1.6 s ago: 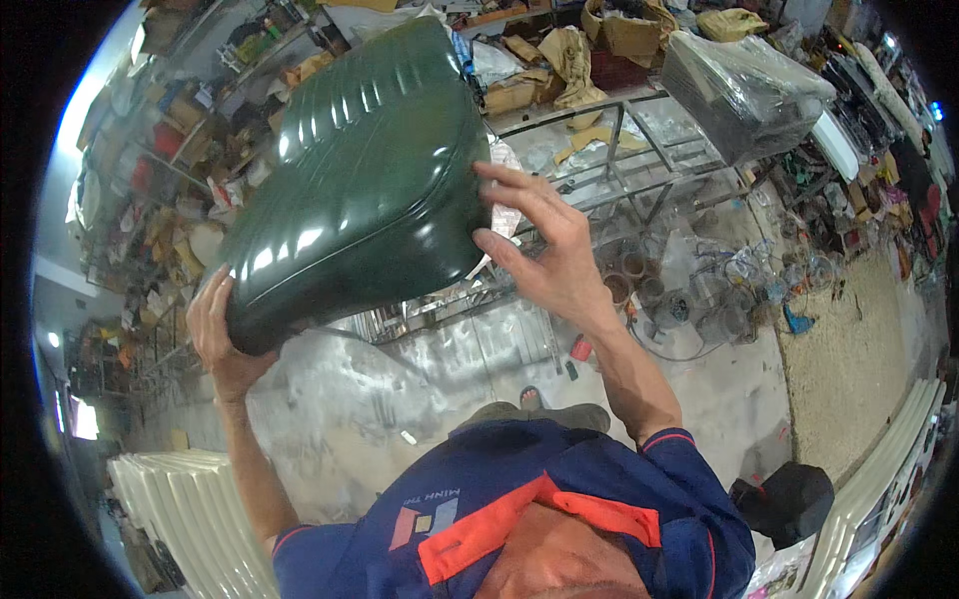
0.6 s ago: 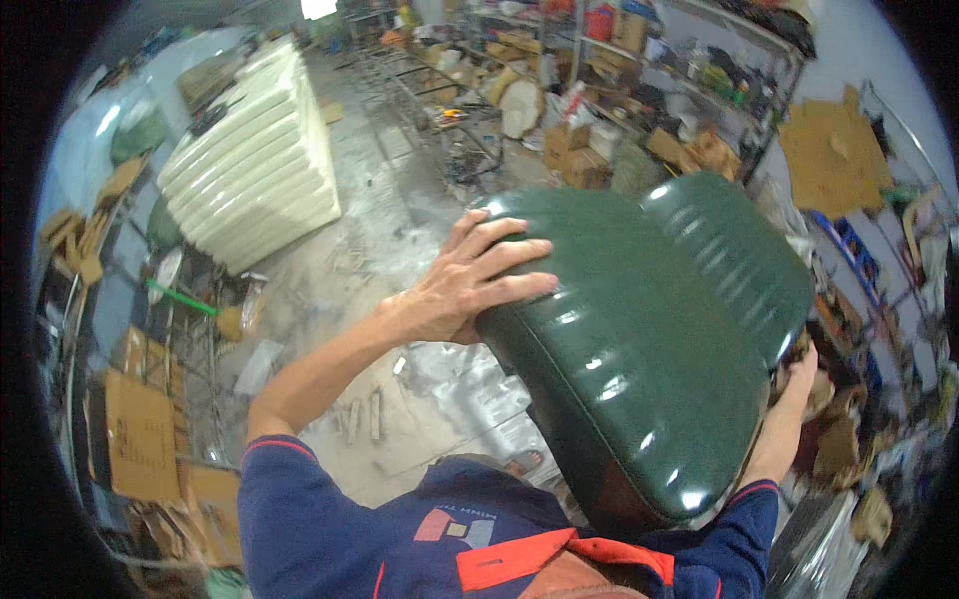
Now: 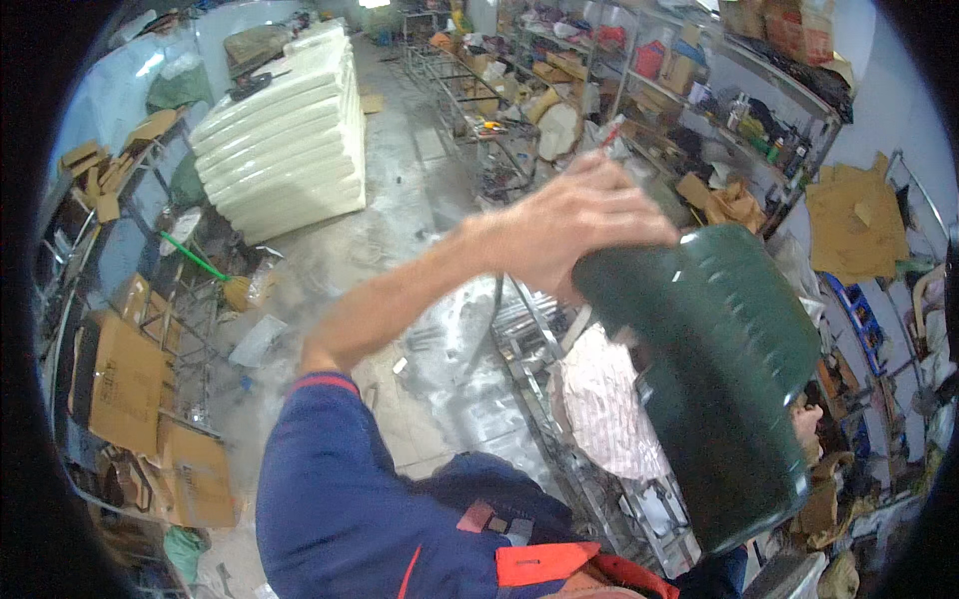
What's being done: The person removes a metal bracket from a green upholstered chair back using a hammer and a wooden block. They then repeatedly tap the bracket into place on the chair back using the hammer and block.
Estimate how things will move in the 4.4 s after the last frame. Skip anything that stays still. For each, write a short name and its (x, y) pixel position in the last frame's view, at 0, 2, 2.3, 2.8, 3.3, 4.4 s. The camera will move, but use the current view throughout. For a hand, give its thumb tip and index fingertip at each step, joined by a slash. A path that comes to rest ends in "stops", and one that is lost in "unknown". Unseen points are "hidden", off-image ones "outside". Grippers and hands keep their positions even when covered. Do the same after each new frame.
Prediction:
perforated metal bar: hidden hidden (527, 496) (527, 496) (527, 496) (499, 495)
left hand: (586, 296)/(669, 243) (663, 317)/(688, 292) (443, 440)/(445, 427) (410, 428)/(414, 406) (419, 418)/(432, 390) (532, 440)/(539, 436)
right hand: (798, 429)/(787, 423) (510, 593)/(512, 591) (487, 586)/(488, 585) (460, 496)/(461, 498) (486, 498)/(494, 508) (453, 475)/(453, 476)

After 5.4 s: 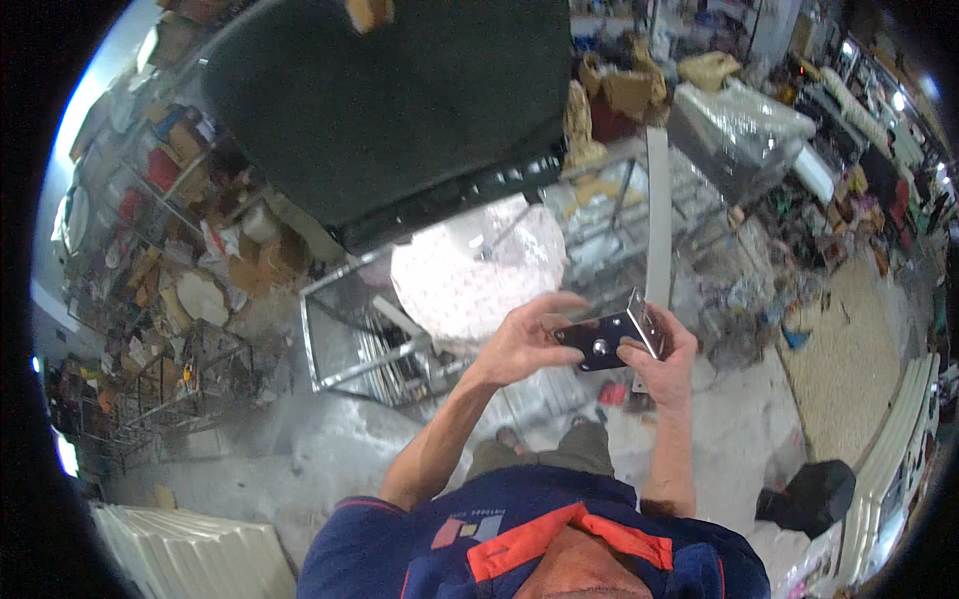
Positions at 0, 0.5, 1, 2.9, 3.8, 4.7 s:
chrome bracket plate: (607, 338) outside outside (378, 0) (365, 7) (372, 6)
perforated metal bar: (658, 240) outside hidden outside outside outside
left hand: (577, 358)/(585, 314) outside outside outside outside (375, 9)/outside
right hand: (620, 351)/(635, 305) outside outside unknown

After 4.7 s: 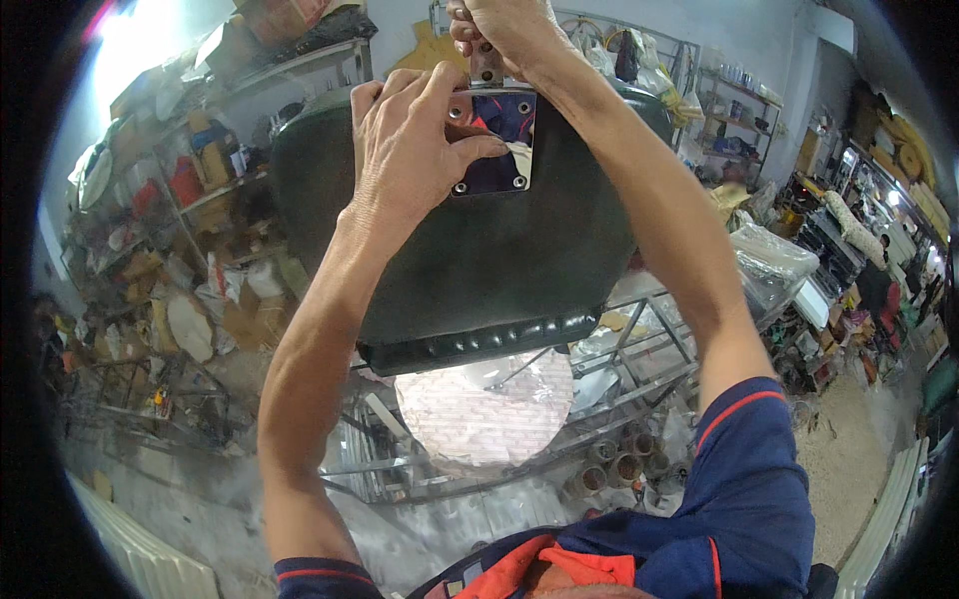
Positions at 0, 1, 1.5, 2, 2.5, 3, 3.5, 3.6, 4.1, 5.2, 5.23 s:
chrome bracket plate: (493, 142) (498, 141) (500, 137) (496, 133) (504, 136) (508, 141) (505, 136) (507, 139) (509, 138) (510, 151) (511, 150)
perforated metal bar: (485, 60) (491, 33) (494, 50) (489, 45) (501, 60) (506, 66) (504, 56) (508, 50) stops
left hand: (494, 147)/(464, 79) (500, 141)/(468, 83) (492, 118)/(463, 72) (483, 111)/(460, 71) (496, 108)/(470, 76) (507, 125)/(472, 76) (506, 139)/(464, 86) (511, 139)/(467, 83) (513, 141)/(467, 85) (513, 156)/(474, 96) (514, 154)/(474, 94)

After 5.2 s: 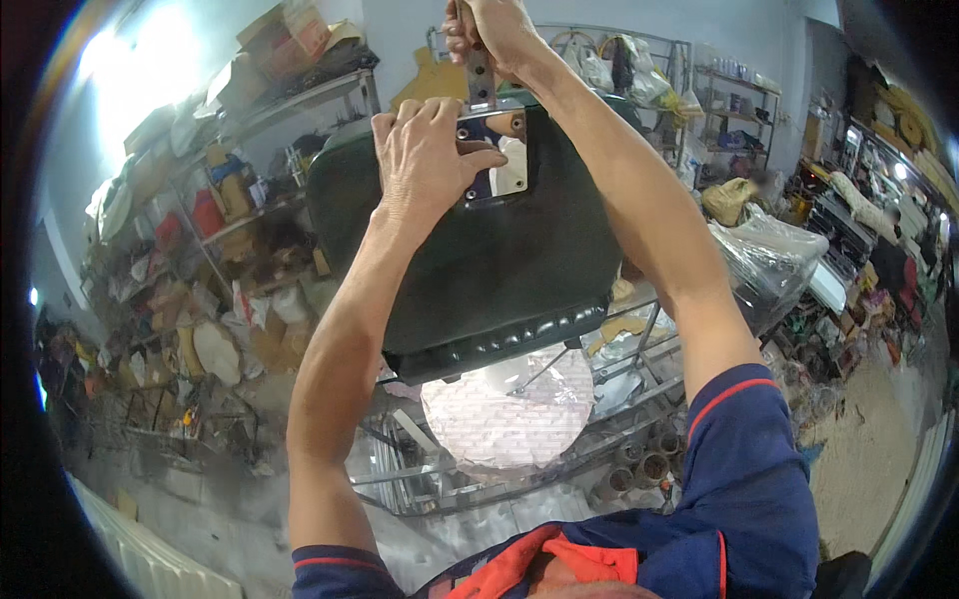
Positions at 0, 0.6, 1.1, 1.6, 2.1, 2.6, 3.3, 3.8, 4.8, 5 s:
chrome bracket plate: (496, 154) (495, 147) (487, 148) (480, 147) (477, 149) (481, 145) stops
perforated metal bar: (478, 67) (475, 39) stops
left hand: (499, 157)/(460, 111) (469, 111)/(454, 98) (457, 117)/(442, 98) (454, 121)/(439, 96) (451, 118)/(438, 96) (461, 125)/(426, 23) (455, 125)/(432, 12) (464, 128)/(441, 37) (451, 127)/(442, 89) (454, 124)/(447, 91)
right hand: outside/(446, 16) (500, 110)/(505, 82) (507, 127)/(505, 90) (509, 124)/(504, 84) (507, 121)/(493, 87) (498, 127)/(494, 29) (496, 111)/(477, 9) (506, 131)/(484, 40) (512, 125)/(493, 69) (512, 125)/(497, 74)

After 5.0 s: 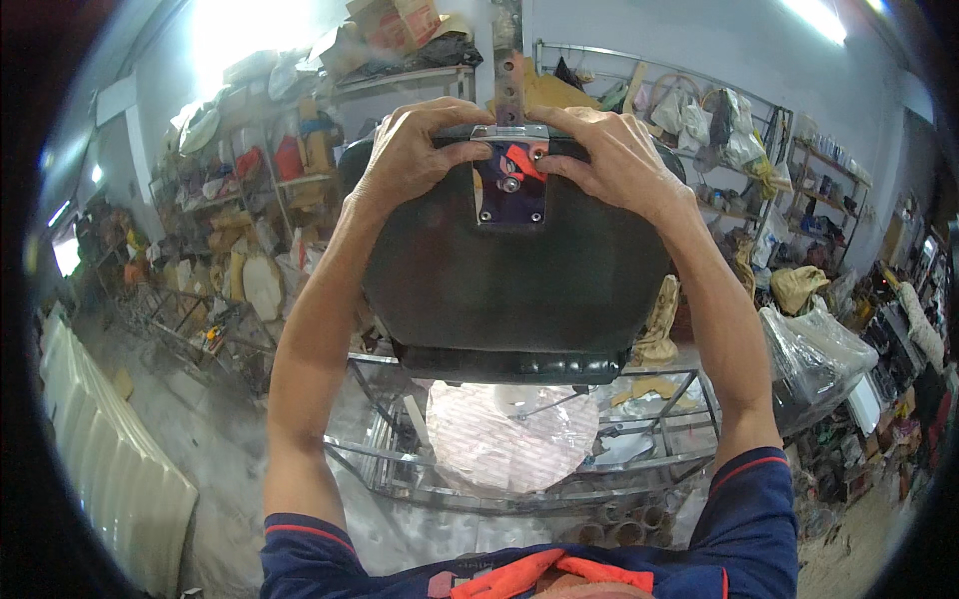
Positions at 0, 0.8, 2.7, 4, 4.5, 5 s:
chrome bracket plate: (509, 180) (515, 184) (518, 376) (454, 466) (484, 437) (493, 434)
perforated metal bar: (508, 63) (522, 91) (649, 240) hidden hidden hidden
left hand: (484, 153)/(485, 118) (525, 178)/(497, 132) (542, 419)/(541, 290) (460, 462)/(464, 461) (488, 440)/(491, 440) (495, 439)/(497, 439)
right hand: (540, 165)/(536, 109) outside/(486, 20) outside/(711, 42) unknown

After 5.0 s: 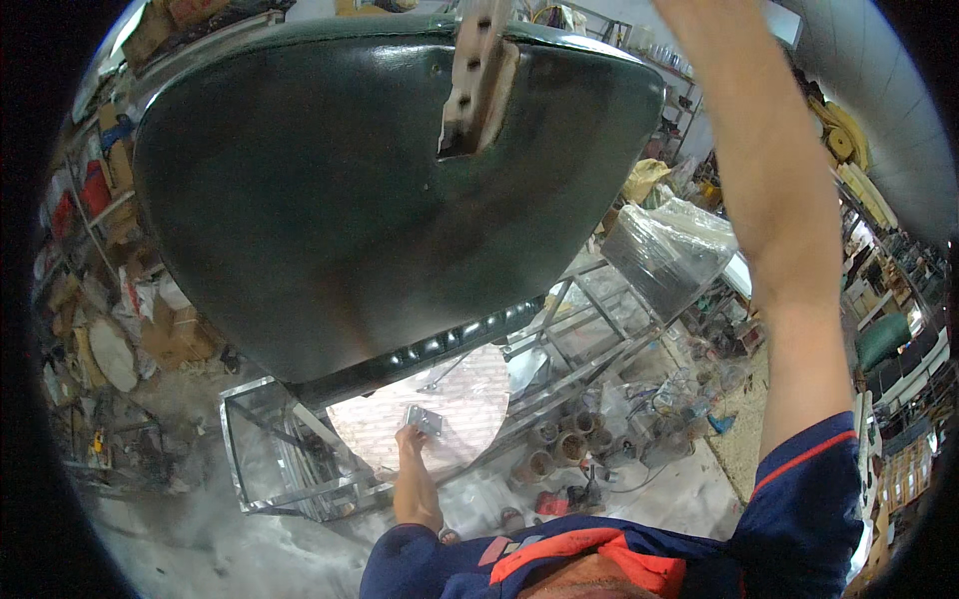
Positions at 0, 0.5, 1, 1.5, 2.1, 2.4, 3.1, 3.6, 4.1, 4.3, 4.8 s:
perforated metal bar: hidden (462, 61) (480, 64) (477, 66) (511, 68) (491, 50) (475, 41) (464, 72) hidden hidden hidden
left hand: (417, 419)/(418, 418) (418, 419)/(420, 420) (417, 419)/(416, 419) (425, 437)/(425, 441) (445, 444)/(445, 444) (456, 443)/(455, 437) (385, 157)/(354, 9) (388, 131)/(381, 16) (358, 114)/(375, 12) (394, 124)/(403, 32) (326, 130)/(342, 25)

